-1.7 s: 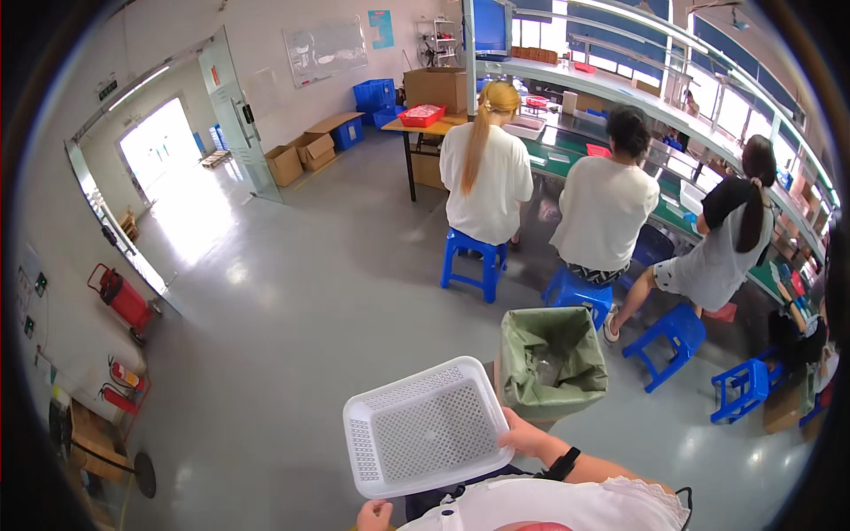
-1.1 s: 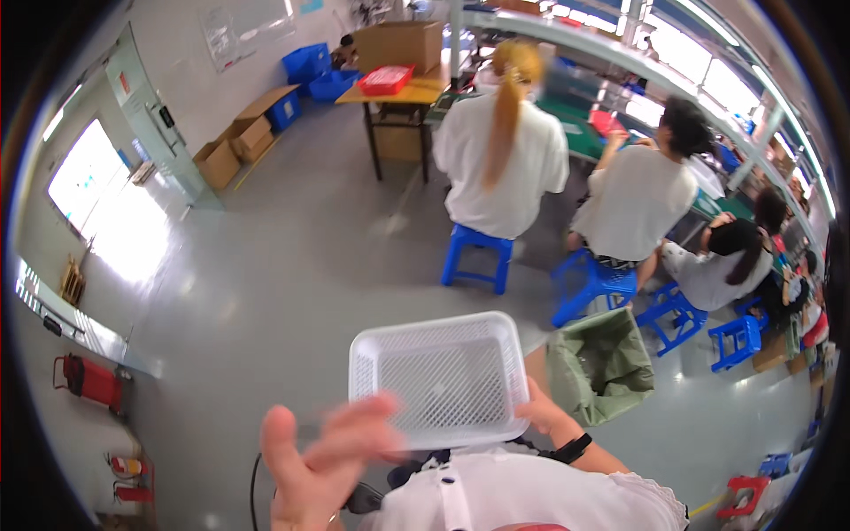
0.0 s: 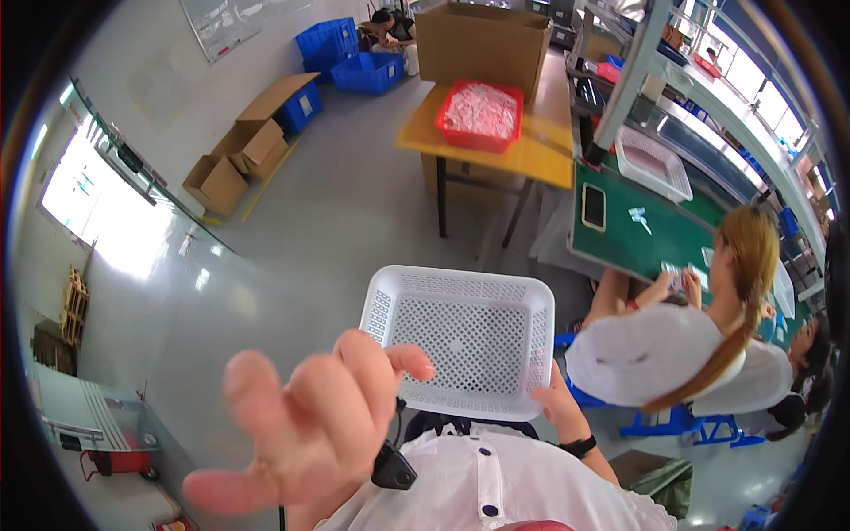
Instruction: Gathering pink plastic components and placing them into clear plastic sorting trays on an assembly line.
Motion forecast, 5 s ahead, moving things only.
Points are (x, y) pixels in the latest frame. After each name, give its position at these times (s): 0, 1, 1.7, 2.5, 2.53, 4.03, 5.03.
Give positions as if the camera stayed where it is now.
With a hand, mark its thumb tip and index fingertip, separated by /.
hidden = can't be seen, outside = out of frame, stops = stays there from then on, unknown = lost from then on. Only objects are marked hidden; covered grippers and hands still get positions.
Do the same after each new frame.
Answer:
white perforated plastic basket: (458, 342) (369, 161) (367, 147) (382, 132) (381, 132) (383, 139) (395, 127)
left hand: (220, 500)/(281, 406) (315, 199)/(322, 199) (315, 160)/(328, 166) (337, 157)/(347, 155) (338, 157)/(348, 155) (343, 167)/(353, 167) (367, 155)/(369, 159)
right hand: (535, 397)/(535, 352) (434, 163)/(428, 142) (441, 114)/(440, 121) (489, 150)/(496, 136) (489, 150)/(496, 136) (486, 141)/(492, 131) (463, 144)/(485, 118)

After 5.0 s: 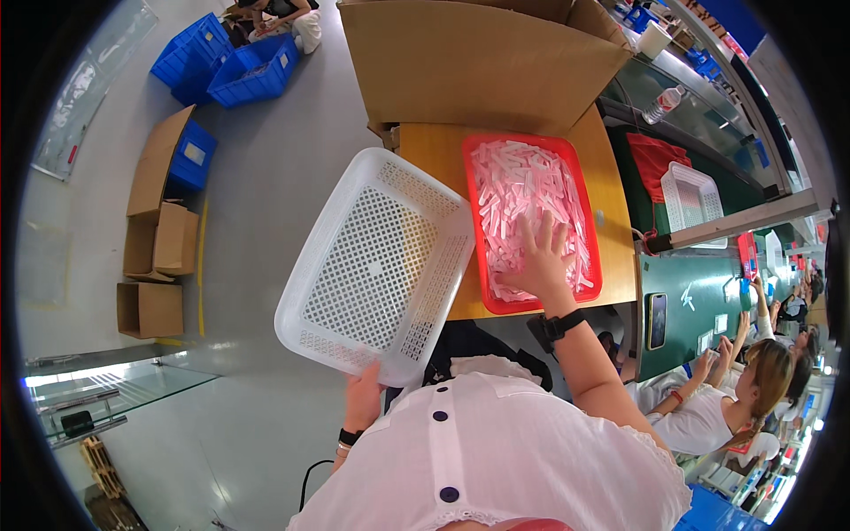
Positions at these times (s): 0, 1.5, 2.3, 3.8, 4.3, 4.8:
white perforated plastic basket: (376, 267) (379, 259) (392, 246) (388, 237) stops
bunch of pink plastic components: hidden (526, 219) (548, 222) (423, 261) (423, 256) (422, 254)
left hand: (376, 363)/(373, 351) (408, 357)/(409, 350) (439, 341)/(439, 336) (448, 330)/(447, 325) (442, 327)/(439, 324) (440, 331)/(433, 323)
right hand: (504, 282)/(524, 219) (520, 249)/(514, 225) (549, 232)/(551, 210) (409, 245)/(417, 238) (501, 236)/(499, 207) (505, 266)/(491, 215)

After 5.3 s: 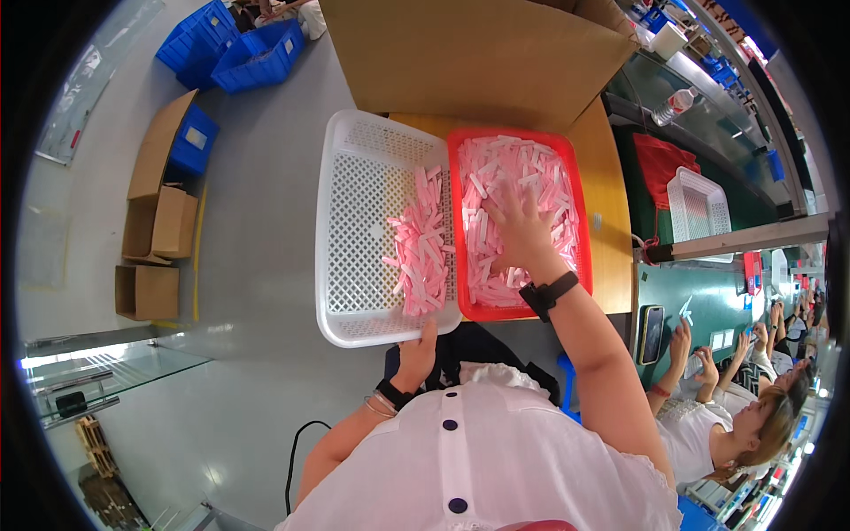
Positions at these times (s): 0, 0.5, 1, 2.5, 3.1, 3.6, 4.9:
bunch of pink plastic components: (418, 244) (421, 246) (424, 246) (423, 246) (420, 247) (419, 247) (407, 264)
right hand: (503, 267)/(488, 204) (505, 243)/(484, 212) (512, 227)/(493, 213) (482, 192)/(479, 172) (520, 257)/(494, 205) (514, 251)/(489, 201) (413, 247)/(402, 237)

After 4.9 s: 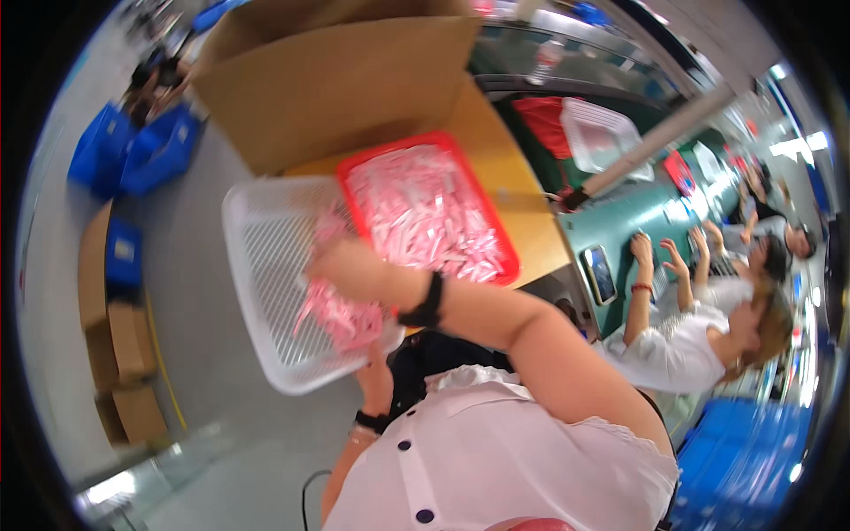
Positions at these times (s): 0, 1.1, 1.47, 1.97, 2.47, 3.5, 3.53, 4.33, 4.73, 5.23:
white perforated plastic basket: (303, 279) (304, 284) (280, 306) (319, 327) (497, 474) outside outside (606, 506) (564, 491) (467, 484)
bunch of pink plastic components: (340, 303) (333, 301) (305, 331) (320, 337) (489, 480) outside outside (605, 508) (564, 493) (470, 486)
left hand: (375, 344)/(376, 339) (334, 365)/(335, 348) (310, 394)/(308, 377) (282, 425)/(285, 412) (391, 499)/(407, 452) outside outside (588, 502)/(588, 500) (531, 512)/(533, 503) (407, 511)/(411, 500)
right hand: (335, 283)/(321, 277) (391, 301)/(382, 286) (558, 293)/(561, 288) (526, 385)/(528, 379) (558, 504)/(561, 484) outside outside outside/(608, 530) (590, 505)/(599, 484) (522, 497)/(530, 476)

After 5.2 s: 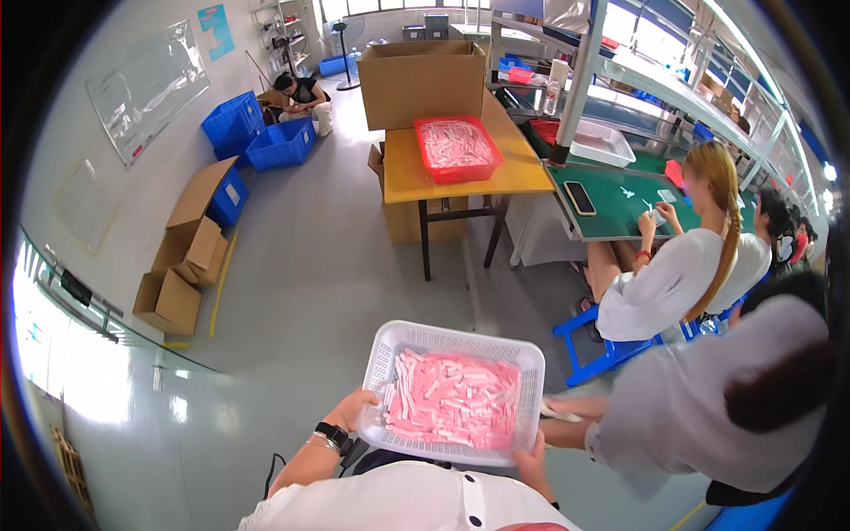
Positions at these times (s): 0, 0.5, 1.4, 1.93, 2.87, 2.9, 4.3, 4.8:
white perforated plastic basket: (452, 394) (380, 250) (364, 222) (365, 230) (369, 230) (368, 230) (365, 226) (363, 225)
bunch of pink plastic components: (454, 398) (384, 251) (365, 224) (369, 230) (372, 232) (371, 231) (368, 227) (358, 230)
left hand: (377, 399)/(386, 396) (319, 291)/(328, 286) (308, 253)/(320, 247) (305, 257)/(316, 252) (307, 255)/(319, 250) stops
right hand: (514, 446)/(528, 423) (489, 209)/(504, 190) (477, 198)/(483, 171) (462, 192)/(474, 170) (451, 195)/(462, 171) (451, 195)/(462, 170) (458, 147)/(464, 138) (363, 211)/(364, 196)

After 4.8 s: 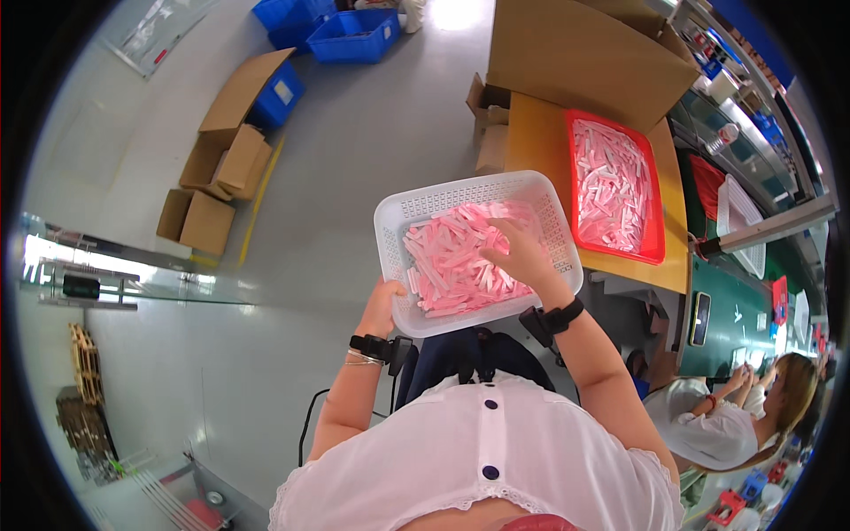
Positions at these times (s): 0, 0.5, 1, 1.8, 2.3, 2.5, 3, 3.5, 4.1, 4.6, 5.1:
white perforated plastic basket: (475, 252) (454, 301) (501, 454) outside outside outside outside (734, 504) (775, 439) (793, 366) (796, 320)
bunch of pink plastic components: (467, 258) (449, 302) (500, 454) outside outside outside outside (732, 507) (774, 441) (793, 368) (796, 322)
left hand: (400, 290)/(409, 273) (366, 325)/(379, 304) (453, 416)/(476, 404) outside outside outside outside (731, 507)/(733, 496) (771, 443)/(771, 434) (790, 378)/(787, 369) (794, 320)/(792, 320)
right hand: (487, 253)/(492, 225) (442, 327)/(444, 296) (461, 458)/(484, 438) outside outside outside outside (719, 528)/(722, 521) (768, 461)/(770, 453) (800, 394)/(798, 389) (789, 384)/(787, 384)

